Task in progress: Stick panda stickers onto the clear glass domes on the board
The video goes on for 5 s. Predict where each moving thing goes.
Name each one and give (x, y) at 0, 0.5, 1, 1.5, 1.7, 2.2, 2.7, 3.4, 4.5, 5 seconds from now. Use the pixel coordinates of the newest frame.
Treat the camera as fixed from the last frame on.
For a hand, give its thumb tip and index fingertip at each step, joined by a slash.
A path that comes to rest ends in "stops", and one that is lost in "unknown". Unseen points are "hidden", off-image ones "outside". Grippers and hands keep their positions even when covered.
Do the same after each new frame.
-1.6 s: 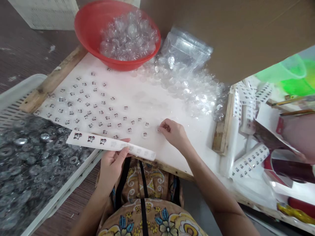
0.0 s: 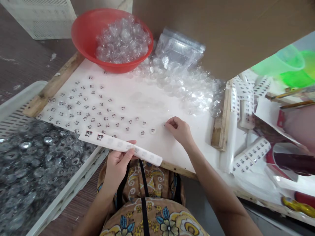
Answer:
white panda sticker strip: (121, 146) (127, 146) (117, 139) (112, 137) (124, 142) (119, 133) (119, 134) (122, 133) (122, 139) (107, 173)
left hand: (134, 149)/(136, 143) (139, 148)/(141, 144) (144, 154)/(137, 164) (141, 153)/(141, 151) (134, 143)/(136, 138) (128, 134)/(132, 130) (130, 135)/(133, 131) (130, 134)/(133, 133) (126, 140)/(130, 139) (101, 156)/(111, 162)
right hand: (166, 125)/(167, 125) (152, 126)/(150, 123) (114, 135)/(115, 134) (118, 132)/(117, 137) (138, 98)/(139, 100) (134, 98)/(133, 98) (124, 100)/(120, 97) (122, 93)/(124, 96) (122, 108)/(117, 105) (109, 125)/(97, 123)

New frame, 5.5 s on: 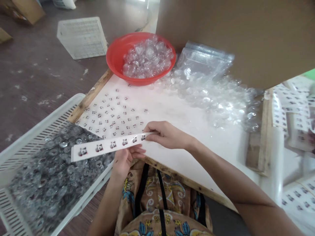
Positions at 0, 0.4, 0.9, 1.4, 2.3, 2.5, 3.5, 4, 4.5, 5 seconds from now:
white panda sticker strip: (114, 144) (118, 138) (118, 138) (135, 124) (129, 123) (127, 123) (129, 122) (129, 123) (127, 123) (127, 123)
left hand: (129, 150)/(139, 145) (128, 137)/(127, 134) (127, 136)/(125, 132) (142, 125)/(142, 122) (137, 123)/(137, 120) stops
right hand: (146, 138)/(146, 140) (153, 134)/(152, 130) (159, 130)/(156, 132) (163, 102)/(164, 101) (156, 115)/(154, 113) (155, 124)/(155, 126) (176, 108)/(178, 108) (171, 108)/(169, 106) (150, 122)/(150, 124) (156, 117)/(157, 119)

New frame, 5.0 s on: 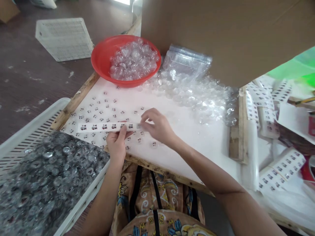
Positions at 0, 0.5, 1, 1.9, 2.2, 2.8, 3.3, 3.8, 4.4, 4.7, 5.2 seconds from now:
white panda sticker strip: (116, 127) (123, 126) (121, 127) (126, 127) (126, 128) (127, 128) (127, 126) (129, 128) stops
left hand: (126, 126)/(125, 123) (131, 128)/(132, 124) (131, 128)/(131, 124) (132, 129)/(133, 125) (133, 129)/(134, 126) (133, 129)/(135, 126) (127, 127)/(133, 130) (127, 128)/(134, 126) (127, 127)/(134, 126) (129, 129)/(136, 127) (142, 134)/(139, 136)
right hand: (145, 119)/(146, 121) (158, 115)/(157, 115) (157, 114)/(153, 111) (158, 121)/(159, 122) (156, 122)/(155, 124) (152, 118)/(149, 119) (135, 128)/(131, 127) (168, 113)/(170, 114) (162, 115)/(159, 114) (148, 118)/(146, 116) (134, 126)/(133, 128)

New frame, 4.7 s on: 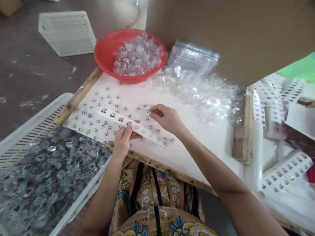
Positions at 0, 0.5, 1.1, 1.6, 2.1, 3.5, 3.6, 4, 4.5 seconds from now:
left hand: (130, 126)/(137, 124) (143, 131)/(140, 133) (142, 129)/(141, 125) (142, 129)/(140, 125) (142, 130)/(141, 126) (143, 132)/(142, 127) (143, 132)/(142, 127) (143, 134)/(141, 138) (145, 133)/(144, 130)
right hand: (150, 115)/(148, 113) (136, 123)/(135, 125) (176, 107)/(179, 108) (175, 111)/(177, 111) (152, 110)/(150, 107) (165, 120)/(163, 118) (163, 118)/(161, 115) (119, 117)/(121, 116) (162, 108)/(164, 110)

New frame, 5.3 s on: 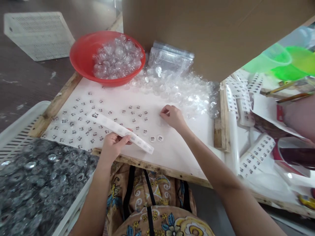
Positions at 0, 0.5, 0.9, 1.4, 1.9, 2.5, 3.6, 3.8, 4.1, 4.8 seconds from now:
white panda sticker strip: (122, 131) (116, 131) (123, 133) (123, 132) (123, 132) (110, 131) (120, 127) (118, 127) (121, 128) (113, 128)
empty sticker backing strip: hidden hidden hidden hidden hidden hidden (251, 143) (243, 144) (253, 142) (253, 142)
left hand: (132, 136)/(132, 132) (132, 136)/(130, 139) (132, 137)/(131, 135) (132, 137)/(132, 133) (132, 137)/(133, 134) (125, 136)/(125, 134) (132, 132)/(128, 128) (132, 133)/(127, 129) (131, 133)/(128, 129) (125, 130)/(122, 127)
right hand: (163, 114)/(162, 113) (97, 116)/(98, 114) (139, 109)/(141, 111) (162, 121)/(164, 122) (154, 119)/(151, 116) (124, 138)/(125, 132) (252, 138)/(250, 141) (237, 139)/(240, 141) (214, 132)/(215, 129) (160, 129)/(160, 131)

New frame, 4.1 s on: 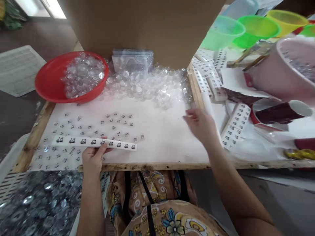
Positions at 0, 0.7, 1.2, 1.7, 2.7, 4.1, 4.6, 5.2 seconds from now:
white panda sticker strip: (96, 142) (88, 144) stops
left hand: (107, 143)/(106, 140) (100, 143)/(99, 140) stops
right hand: (183, 119)/(185, 116) (133, 132)/(134, 134) (152, 120)/(152, 121) (137, 122)/(133, 120) (164, 113)/(167, 113) (145, 130)/(147, 131) (148, 126)/(149, 127) (157, 127)/(155, 125)

